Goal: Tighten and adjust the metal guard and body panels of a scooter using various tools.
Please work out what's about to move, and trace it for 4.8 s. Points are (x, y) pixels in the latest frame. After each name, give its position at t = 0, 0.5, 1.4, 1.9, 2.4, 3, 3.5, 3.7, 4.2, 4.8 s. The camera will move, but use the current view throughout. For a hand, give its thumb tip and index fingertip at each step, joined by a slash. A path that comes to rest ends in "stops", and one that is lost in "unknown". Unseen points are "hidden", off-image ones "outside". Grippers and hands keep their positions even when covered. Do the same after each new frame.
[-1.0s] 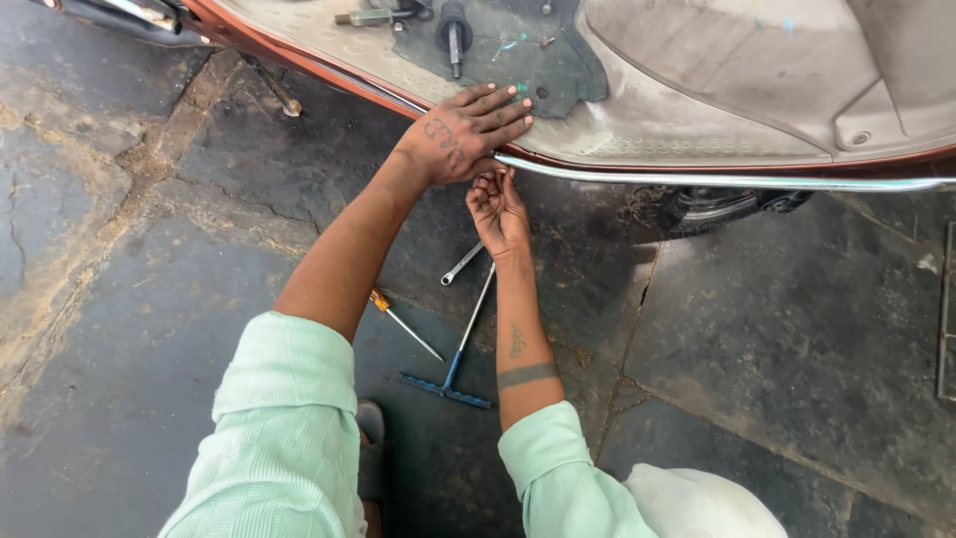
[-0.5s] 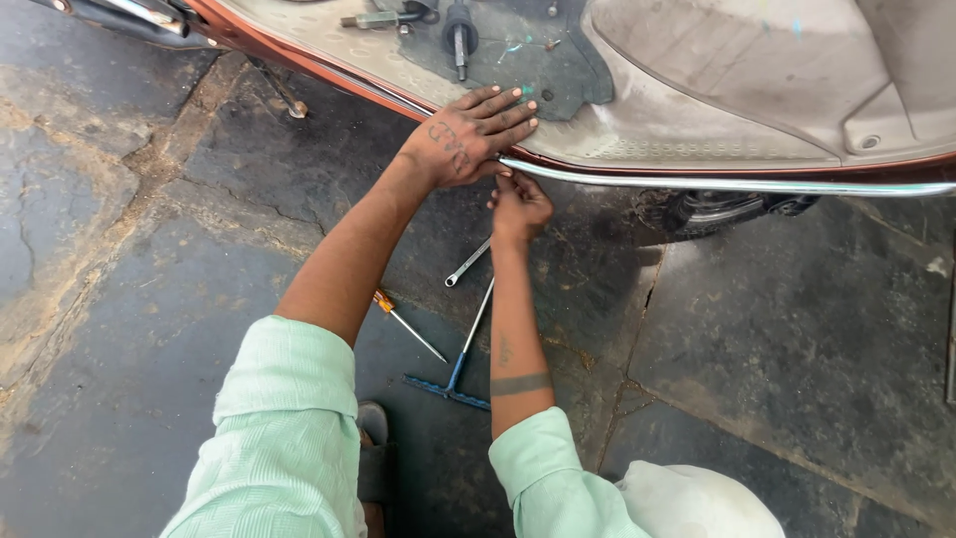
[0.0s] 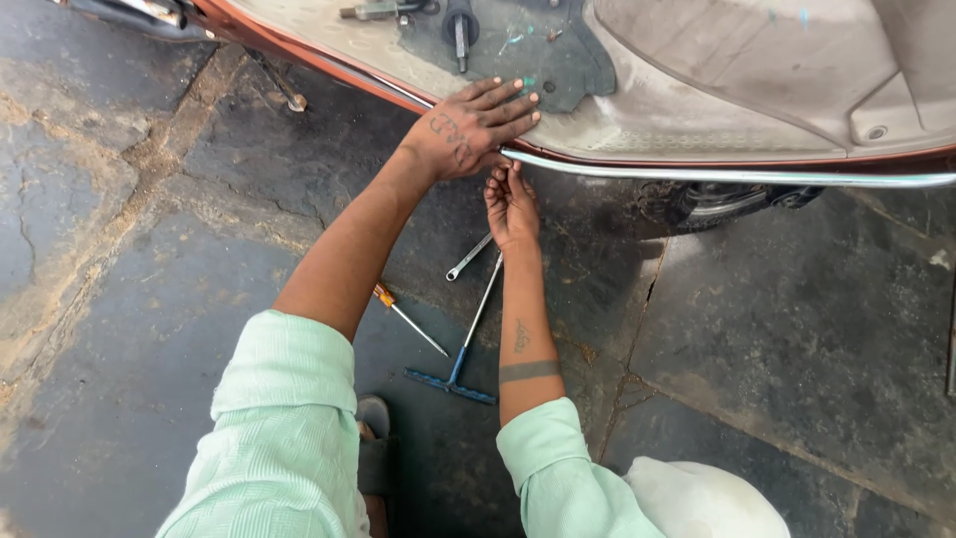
small rusty bolt: (508, 167) (503, 171) (518, 186) (529, 196) (560, 73) (547, 76) (462, 185) (489, 166) hidden hidden
left hand: (499, 170)/(537, 117) (503, 172)/(537, 115) (500, 193)/(532, 113) (494, 150)/(509, 88) (517, 153)/(523, 92) (493, 140)/(522, 96) (472, 146)/(470, 116) (465, 156)/(454, 146) (494, 158)/(501, 156) (491, 152)/(495, 161)
right hand: (514, 166)/(504, 164) (501, 166)/(508, 167) (502, 193)/(503, 199) (519, 197)/(527, 207) (545, 84)/(560, 87) (536, 87)/(550, 89) (464, 190)/(467, 187) (481, 174)/(483, 170) (490, 164)/(497, 159) (508, 162)/(492, 159)

